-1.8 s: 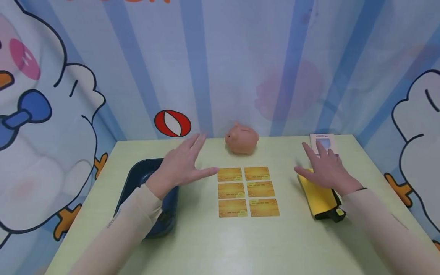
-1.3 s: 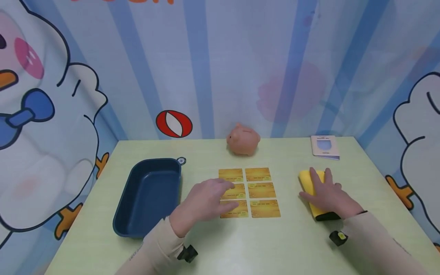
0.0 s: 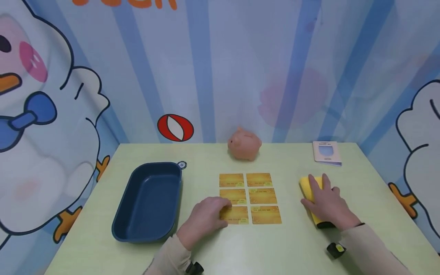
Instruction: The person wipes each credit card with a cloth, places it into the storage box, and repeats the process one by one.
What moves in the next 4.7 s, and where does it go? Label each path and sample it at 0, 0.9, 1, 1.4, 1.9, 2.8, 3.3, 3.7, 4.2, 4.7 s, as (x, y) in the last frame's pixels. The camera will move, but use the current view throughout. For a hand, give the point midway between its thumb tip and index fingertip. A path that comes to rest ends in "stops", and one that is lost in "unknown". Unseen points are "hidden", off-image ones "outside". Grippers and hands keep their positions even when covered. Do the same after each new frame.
yellow cloth with black trim: (318, 201) (317, 201) (316, 201) (316, 201) (316, 201) (311, 194) (292, 180) (264, 184) (254, 188) (249, 187)
gold credit card: (234, 215) (234, 216) (234, 216) (234, 216) (235, 218) (235, 200) (244, 195) (246, 189) hidden hidden
left hand: (228, 210) (228, 211) (228, 212) (228, 209) (228, 211) (228, 193) (234, 186) (239, 182) (242, 179) (239, 177)
right hand: (299, 185) (299, 186) (298, 185) (298, 185) (298, 185) (295, 178) (275, 168) (254, 177) (242, 185) (234, 187)

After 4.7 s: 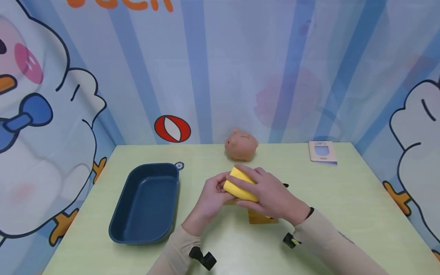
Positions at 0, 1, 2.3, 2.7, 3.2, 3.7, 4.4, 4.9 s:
yellow cloth with black trim: (246, 186) (256, 182) (274, 174) (273, 172) (270, 172) (267, 172) (255, 173) (243, 177)
left hand: (236, 177) (233, 174) (227, 174) (228, 175) (229, 176) (229, 174) (228, 172) (233, 171)
right hand: (231, 187) (243, 181) (258, 168) (257, 167) (255, 167) (253, 167) (242, 171) (233, 177)

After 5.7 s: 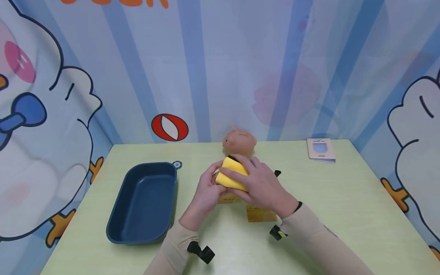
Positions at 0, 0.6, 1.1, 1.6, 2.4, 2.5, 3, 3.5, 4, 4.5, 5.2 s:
yellow cloth with black trim: (238, 176) (242, 174) (245, 172) (252, 171) (265, 167) (265, 168) (266, 169) stops
gold credit card: hidden hidden (227, 172) (229, 171) (221, 175) (216, 173) (176, 162) (157, 167) (157, 182) (159, 185) (159, 189)
left hand: (227, 170) (226, 167) (225, 167) (222, 166) (210, 170) (206, 169) (170, 158) (154, 161) (153, 176) (155, 176) (156, 170)
right hand: (223, 178) (229, 175) (232, 173) (240, 171) (250, 167) (251, 167) (252, 169) stops

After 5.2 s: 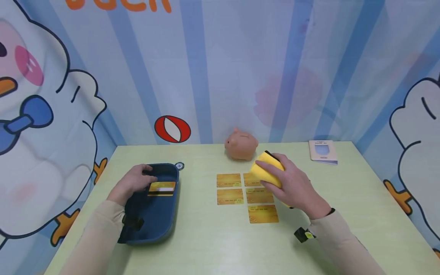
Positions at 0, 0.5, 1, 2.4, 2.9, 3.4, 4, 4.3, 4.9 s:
yellow cloth with black trim: (271, 171) (272, 171) (274, 172) (273, 173) (271, 174) (270, 173) (269, 171) (269, 171) (258, 172)
gold credit card: (230, 196) (230, 196) (230, 196) (230, 197) (230, 200) (229, 199) (223, 194) (225, 190) (233, 180)
left hand: (159, 171) (176, 159) (214, 172) (225, 190) (224, 193) (223, 194) (218, 188) (219, 183) (226, 174)

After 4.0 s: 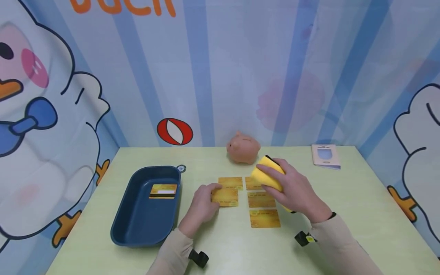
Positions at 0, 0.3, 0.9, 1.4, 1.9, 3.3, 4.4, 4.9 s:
yellow cloth with black trim: (271, 175) (271, 175) (260, 176) (245, 178) (242, 180) (257, 176) (266, 176) (266, 175)
gold credit card: (225, 197) (227, 193) (234, 183) hidden hidden (233, 179) (229, 180) (228, 182)
left hand: (219, 191) (221, 186) (228, 177) (234, 176) (235, 177) (228, 171) (221, 172) (223, 176)
right hand: (257, 175) (256, 175) (247, 176) (235, 180) (231, 182) (247, 179) (255, 177) (254, 176)

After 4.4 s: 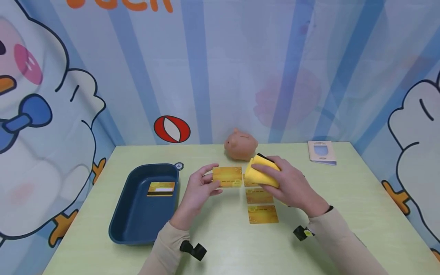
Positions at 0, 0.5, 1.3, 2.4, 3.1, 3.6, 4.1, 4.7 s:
yellow cloth with black trim: (264, 173) (264, 172) (263, 172) (258, 169) (237, 175) (234, 177) (233, 180) (241, 177)
left hand: (219, 169) (221, 173) (223, 176) (223, 171) (228, 172) (229, 174) (228, 174) (225, 171)
right hand: (253, 174) (252, 173) (251, 173) (245, 171) (227, 178) (224, 180) (223, 182) (232, 179)

